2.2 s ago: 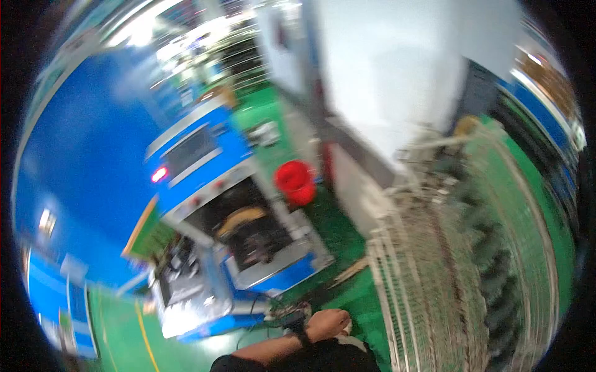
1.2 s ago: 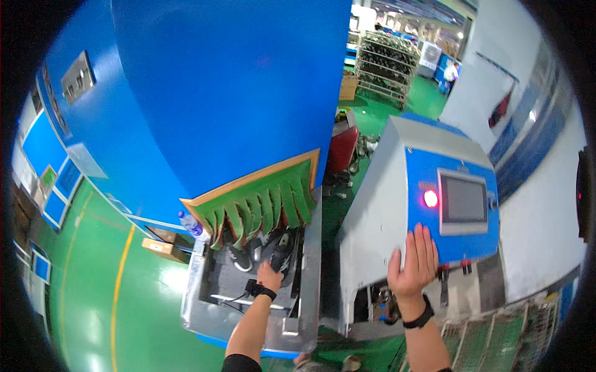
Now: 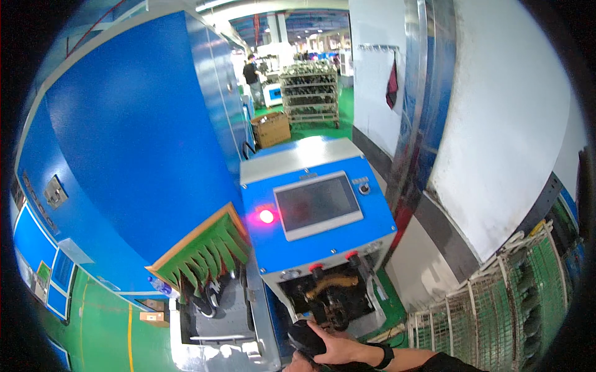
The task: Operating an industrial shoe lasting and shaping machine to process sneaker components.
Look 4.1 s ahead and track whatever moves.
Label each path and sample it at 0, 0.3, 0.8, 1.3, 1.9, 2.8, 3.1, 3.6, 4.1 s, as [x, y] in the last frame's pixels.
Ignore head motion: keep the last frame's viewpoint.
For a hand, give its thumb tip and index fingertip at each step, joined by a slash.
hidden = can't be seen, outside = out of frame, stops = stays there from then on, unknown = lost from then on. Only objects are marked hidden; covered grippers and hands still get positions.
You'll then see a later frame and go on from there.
black and white sneaker: [309, 342] [364, 338] [332, 315] [307, 305] [309, 310] [323, 371] outside outside [268, 358]
green shoe last: hidden hidden hidden hidden hidden [377, 345] outside hidden hidden
left hand: [311, 367]/[301, 361] [341, 369]/[334, 367] [323, 357]/[320, 358] [309, 366]/[308, 367] [326, 348]/[331, 353] [303, 368]/[306, 366] outside outside [240, 361]/[241, 348]
right hand: [315, 360]/[310, 323] [353, 363]/[346, 332] [361, 321]/[370, 292] [335, 306]/[346, 279] [343, 332]/[351, 307] [376, 368]/[395, 343] outside unknown

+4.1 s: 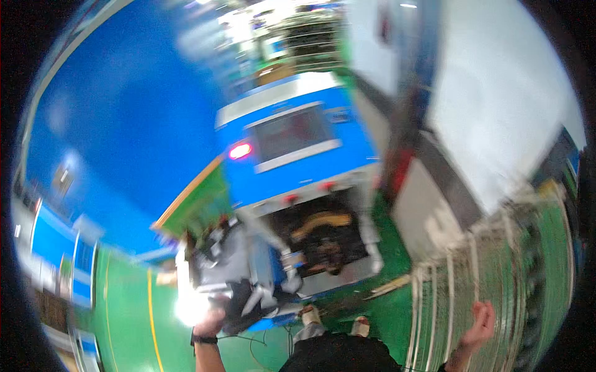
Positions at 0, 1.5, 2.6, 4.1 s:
black and white sneaker: [244, 305] [198, 313] [198, 313] hidden
black and white sneaker: hidden [228, 274] [337, 266] [310, 321]
left hand: [223, 311]/[225, 298] [245, 300]/[230, 277] [309, 288]/[311, 296] [297, 316]/[305, 319]
right hand: [485, 309]/[484, 303] [238, 286]/[241, 238] [325, 261]/[329, 229] [311, 282]/[321, 267]

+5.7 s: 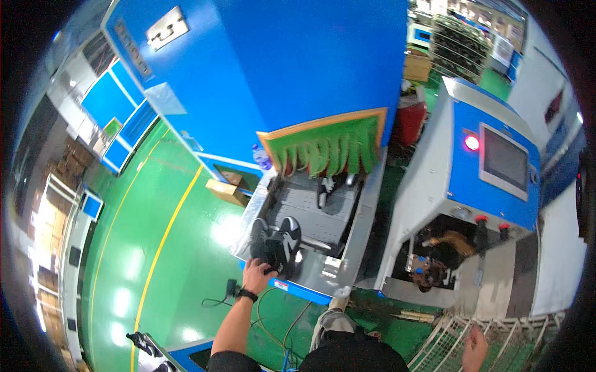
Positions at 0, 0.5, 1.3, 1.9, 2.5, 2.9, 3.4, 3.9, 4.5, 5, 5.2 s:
black and white sneaker: [262, 243] [245, 310] hidden hidden hidden hidden hidden hidden hidden hidden hidden
black and white sneaker: [287, 242] [266, 312] hidden hidden hidden hidden hidden hidden hidden hidden hidden
black and white sneaker: [325, 189] [325, 189] [325, 189] [323, 194] [397, 291] [440, 325] [454, 284] [446, 275] [400, 326] hidden hidden
green shoe last: hidden hidden hidden hidden hidden hidden hidden hidden [432, 279] [463, 293] [532, 338]
left hand: [278, 276]/[272, 270] [262, 335]/[254, 331] [296, 301]/[290, 293] [321, 210]/[315, 208] [378, 307]/[374, 285] [413, 330]/[406, 333] [408, 290]/[406, 299] [402, 286]/[402, 293] [404, 307]/[405, 319] [387, 294]/[384, 302] [402, 295]/[393, 305]
right hand: [474, 337]/[478, 329] [427, 299]/[428, 289] [464, 200]/[474, 178] [443, 204]/[462, 185] [402, 287]/[395, 284] [439, 324]/[438, 315] [446, 280]/[464, 253] [440, 272]/[462, 249] [404, 343]/[423, 317] [465, 309]/[467, 296] [524, 358]/[528, 341]

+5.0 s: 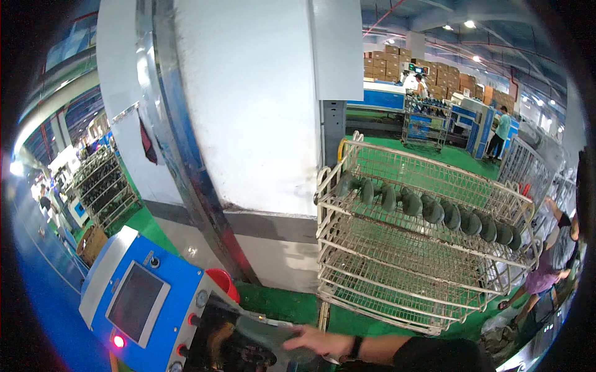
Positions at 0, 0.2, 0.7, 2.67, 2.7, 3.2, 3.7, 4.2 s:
black and white sneaker: hidden hidden hidden outside [299, 371] [278, 336] [261, 341] [300, 350]
green shoe last: [272, 339] [337, 230] hidden hidden hidden hidden hidden hidden
right hand: [286, 342]/[276, 331] [360, 235]/[339, 237] [356, 196]/[355, 198] outside/[270, 363] outside/[273, 361] [265, 346]/[246, 324] [255, 355]/[229, 332] [297, 360]/[277, 339]

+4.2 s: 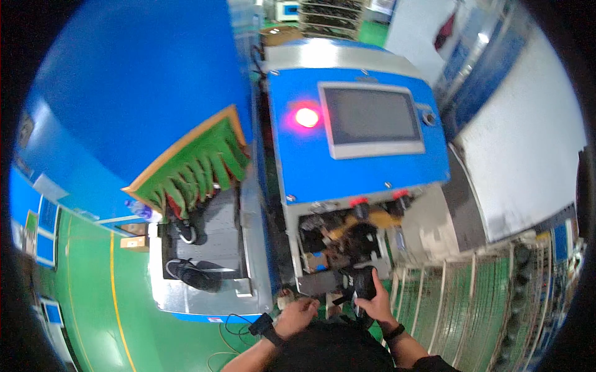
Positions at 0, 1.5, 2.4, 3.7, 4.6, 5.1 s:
black and white sneaker: [363, 290] [365, 258] [368, 257] [341, 244] [345, 272] [330, 324]
left hand: [315, 303]/[313, 307] [338, 305]/[335, 303] [341, 295]/[336, 297] [343, 226]/[341, 221] [359, 245]/[348, 242] [328, 304]/[333, 312]
right hand: [359, 298]/[374, 268] [355, 264]/[366, 229] [354, 265]/[377, 240] [335, 258]/[366, 245] [334, 277]/[362, 259] [344, 333]/[352, 307]

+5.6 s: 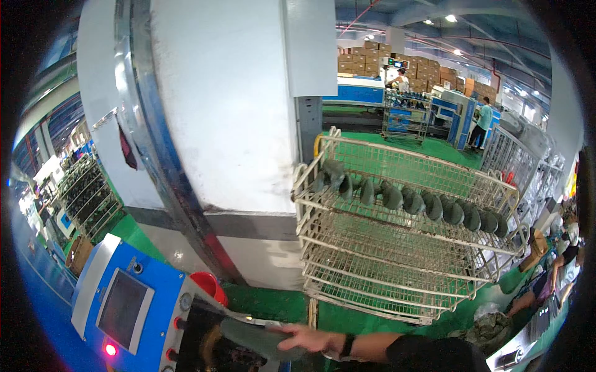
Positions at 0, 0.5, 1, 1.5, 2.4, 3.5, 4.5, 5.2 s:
black and white sneaker: outside outside outside outside outside outside [269, 364] [246, 346]
green shoe last: [261, 339] [350, 181] hidden hidden hidden hidden hidden hidden
right hand: [281, 343]/[269, 329] [360, 183]/[356, 187] [288, 275]/[290, 278] [268, 328]/[273, 331] [189, 363]/[178, 359] outside/[151, 355] [281, 368]/[243, 348] [239, 354]/[213, 333]

